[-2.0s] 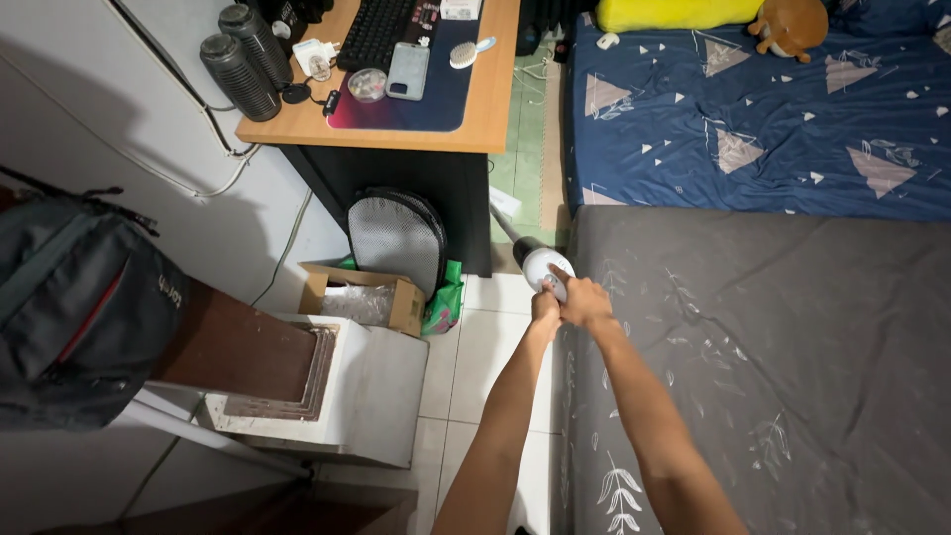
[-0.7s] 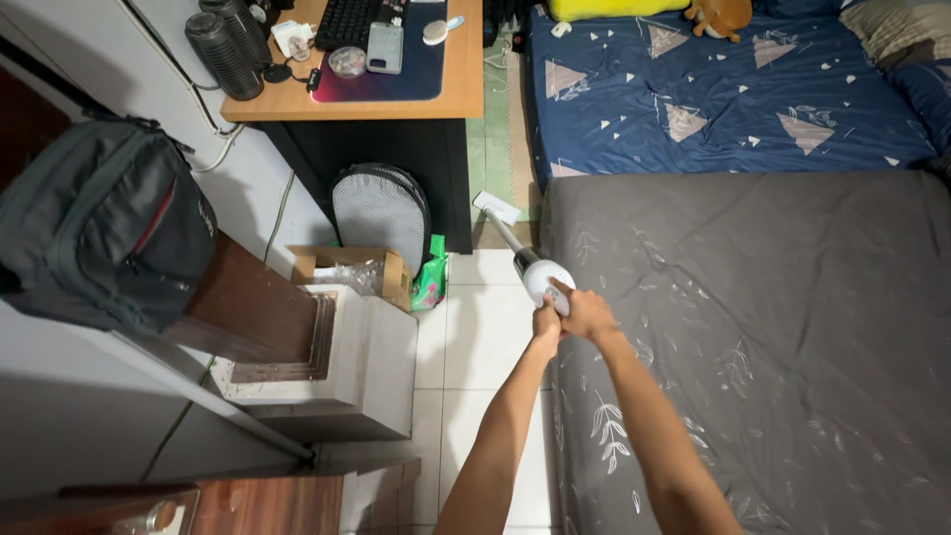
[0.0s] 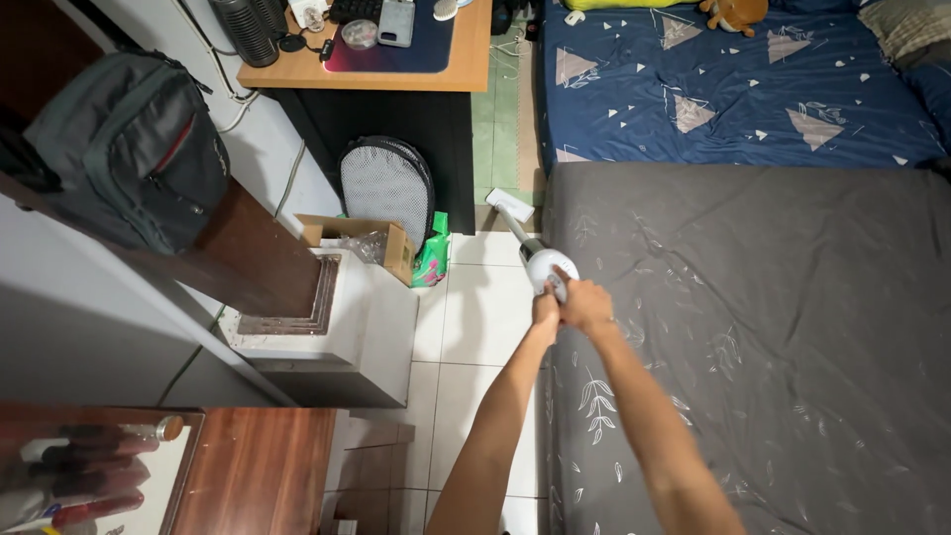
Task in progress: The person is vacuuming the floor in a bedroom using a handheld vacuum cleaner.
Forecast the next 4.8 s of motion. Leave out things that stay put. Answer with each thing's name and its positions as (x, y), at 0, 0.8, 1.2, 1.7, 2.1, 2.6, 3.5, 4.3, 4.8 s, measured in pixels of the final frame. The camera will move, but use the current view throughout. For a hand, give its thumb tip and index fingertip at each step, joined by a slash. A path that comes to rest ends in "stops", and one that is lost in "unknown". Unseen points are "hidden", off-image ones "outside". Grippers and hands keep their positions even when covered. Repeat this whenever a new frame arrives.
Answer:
white stick vacuum cleaner: (535, 253) (546, 259) (542, 269) (547, 269) (549, 268) (540, 303) (529, 340) (496, 340) (518, 358)
left hand: (547, 278)/(562, 289) (549, 294)/(565, 308) (546, 306)/(562, 320) (554, 302)/(567, 320) (551, 302)/(567, 319) (547, 336)/(563, 352) (528, 375)/(532, 398) (484, 359)/(486, 369) (512, 379)/(520, 389)
right hand: (545, 291)/(553, 264) (553, 301)/(556, 278) (553, 319)/(553, 291) (557, 309)/(564, 287) (552, 311)/(563, 287) (545, 354)/(557, 323) (521, 414)/(549, 373) (473, 394)/(510, 373) (507, 415)/(535, 392)

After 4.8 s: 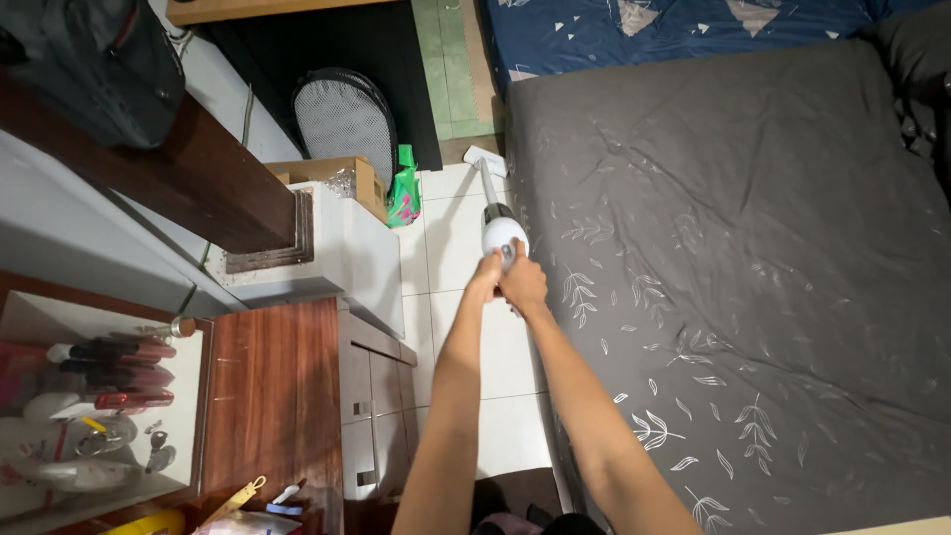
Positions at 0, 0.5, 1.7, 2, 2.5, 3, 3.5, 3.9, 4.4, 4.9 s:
white stick vacuum cleaner: (499, 218) (531, 233) (567, 246) (544, 265) (531, 259) (526, 261) (461, 249) (441, 245) (447, 239) (489, 244)
left hand: (498, 245)/(506, 256) (545, 261)/(555, 272) (592, 268)/(610, 281) (566, 294)/(562, 314) (548, 292)/(545, 306) (557, 299)/(550, 311) (469, 283)/(449, 297) (446, 281)/(425, 282) (457, 270)/(440, 278) (533, 273)/(530, 297)
right hand: (494, 256)/(516, 237) (548, 278)/(565, 250) (605, 294)/(605, 253) (562, 331)/(581, 286) (539, 321)/(566, 281) (531, 328)/(560, 285) (429, 304)/(468, 274) (405, 290)/(449, 270) (416, 284)/(459, 260) (509, 304)/(529, 264)

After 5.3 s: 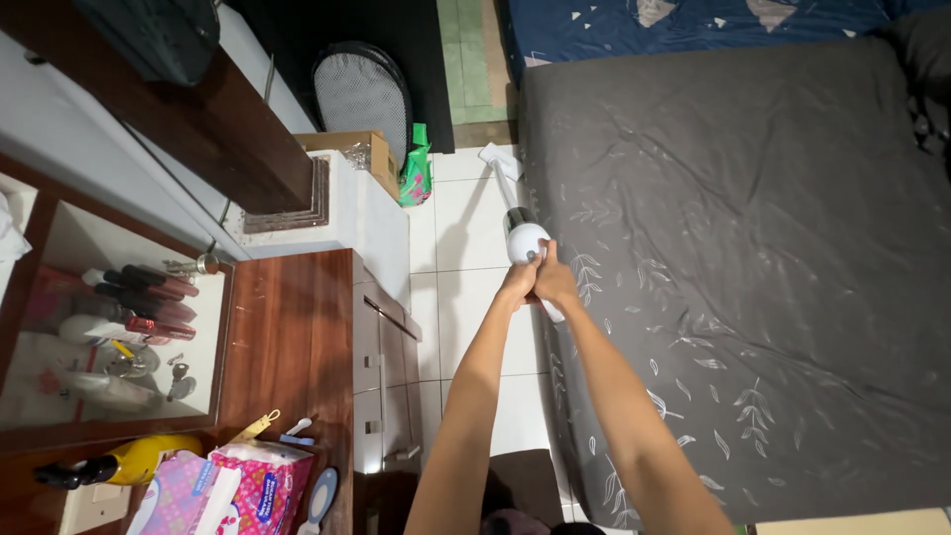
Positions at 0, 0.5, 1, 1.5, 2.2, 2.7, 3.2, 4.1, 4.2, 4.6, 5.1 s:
white stick vacuum cleaner: (520, 221) (521, 226) (519, 246) (529, 227) (518, 254) (510, 240) (517, 214) (509, 264) (503, 257) (503, 221) (504, 208)
left hand: (544, 252)/(543, 269) (546, 259)/(544, 276) (554, 278)/(550, 300) (549, 265)/(549, 276) (545, 275)/(538, 302) (535, 264)/(532, 288) (527, 248)/(532, 267) (524, 280)/(542, 306) (515, 275)/(532, 301) (504, 247)/(517, 269) (528, 247)/(527, 256)
right hand: (531, 264)/(544, 238) (533, 288)/(546, 244) (540, 306)/(552, 262) (539, 286)/(552, 243) (532, 319)/(544, 272) (525, 302)/(531, 255) (522, 273)/(531, 231) (542, 335)/(539, 281) (527, 327)/(528, 273) (513, 279)/(526, 234) (511, 270)/(531, 230)

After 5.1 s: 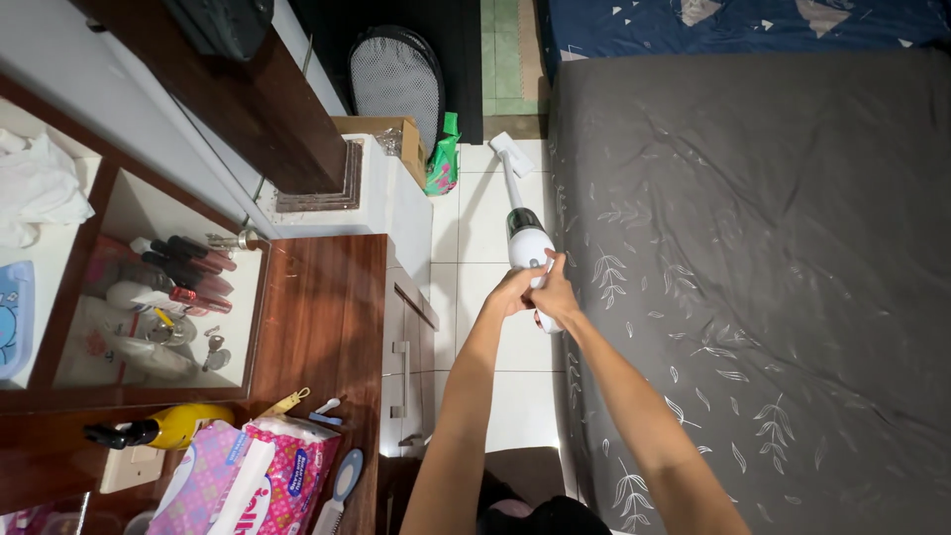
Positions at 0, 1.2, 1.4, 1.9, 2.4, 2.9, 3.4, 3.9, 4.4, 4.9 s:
white stick vacuum cleaner: (523, 224) (523, 233) (535, 234) (546, 232) (543, 236) (571, 246) (600, 235) (652, 210) (640, 178) (594, 188)
left hand: (546, 266)/(543, 274) (556, 274)/(549, 287) (546, 262)/(549, 290) (550, 280)/(531, 224) (551, 276)/(545, 222) (583, 281)/(576, 223) (542, 233)/(532, 207) (562, 215)/(562, 198) (593, 191)/(579, 171) (500, 230)/(505, 199)
right hand: (527, 290)/(550, 249) (538, 295)/(555, 282) (564, 300)/(577, 285) (586, 297)/(598, 302) (600, 273)/(597, 282) (550, 277)/(563, 255) (565, 238)/(582, 230) (599, 221)/(618, 209) (536, 202)/(554, 185) (557, 176)/(563, 179)

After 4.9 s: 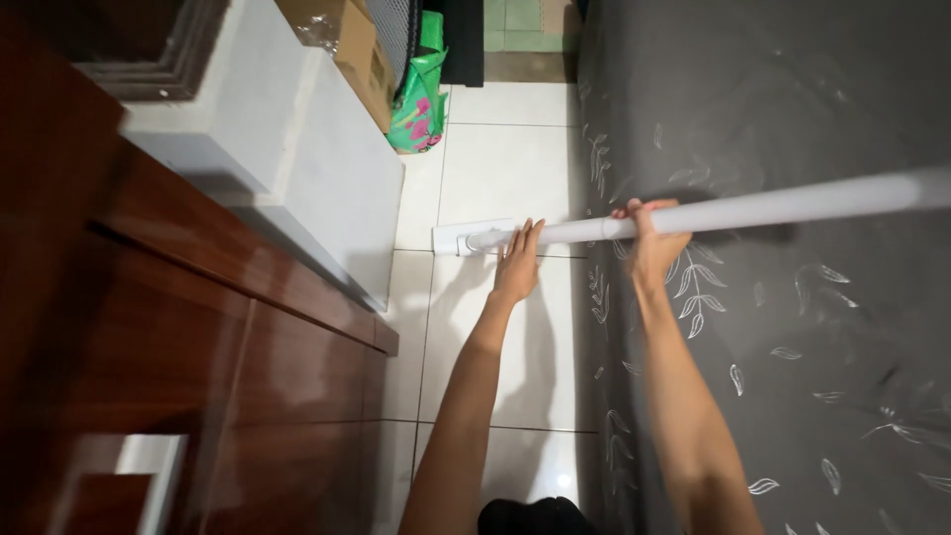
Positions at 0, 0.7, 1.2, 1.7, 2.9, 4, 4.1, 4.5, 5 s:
white stick vacuum cleaner: (691, 217) (697, 209) (688, 214) (704, 239) (738, 324) (606, 292) (601, 274) (602, 270) (627, 263)
left hand: (533, 263)/(541, 220) (487, 290)/(466, 261) (496, 292)/(471, 268) (524, 239)/(519, 234) (688, 319)/(709, 294) (578, 254)/(582, 246) (558, 258)/(583, 280) (606, 260)/(616, 299) (607, 241)/(637, 269)
right hand: (635, 199)/(645, 205) (729, 170)/(741, 179) (739, 180)/(738, 190) (698, 214)/(697, 222) (669, 280)/(655, 253) (673, 285)/(647, 283) (657, 270)/(624, 282) (654, 254)/(607, 277) (673, 400)/(709, 332)

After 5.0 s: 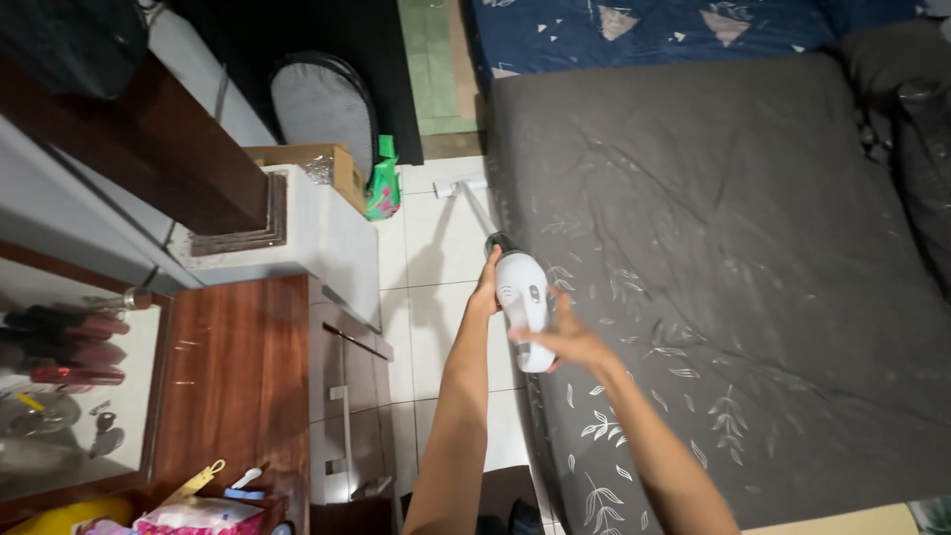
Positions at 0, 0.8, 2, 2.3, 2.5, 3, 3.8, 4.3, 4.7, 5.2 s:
white stick vacuum cleaner: (505, 251) (502, 270) (486, 316) (468, 310) (470, 296) (488, 289) (442, 340) (443, 337) (455, 363) (451, 410)
left hand: (498, 242)/(526, 262) (501, 274)/(499, 281) (488, 324)/(491, 318) (476, 352)/(473, 350) (470, 356)/(470, 353) (475, 351)/(477, 347) (444, 389)/(404, 373) (438, 378)/(437, 392) (454, 390)/(460, 414) (444, 431)/(436, 448)
right hand: (519, 318)/(553, 287) (523, 331)/(542, 321) (520, 385)/(526, 377) (495, 374)/(506, 364) (489, 361)/(515, 346) (514, 349)/(540, 334) (433, 382)/(424, 400) (433, 395)/(441, 394) (458, 430)/(477, 413) (433, 481)/(455, 468)

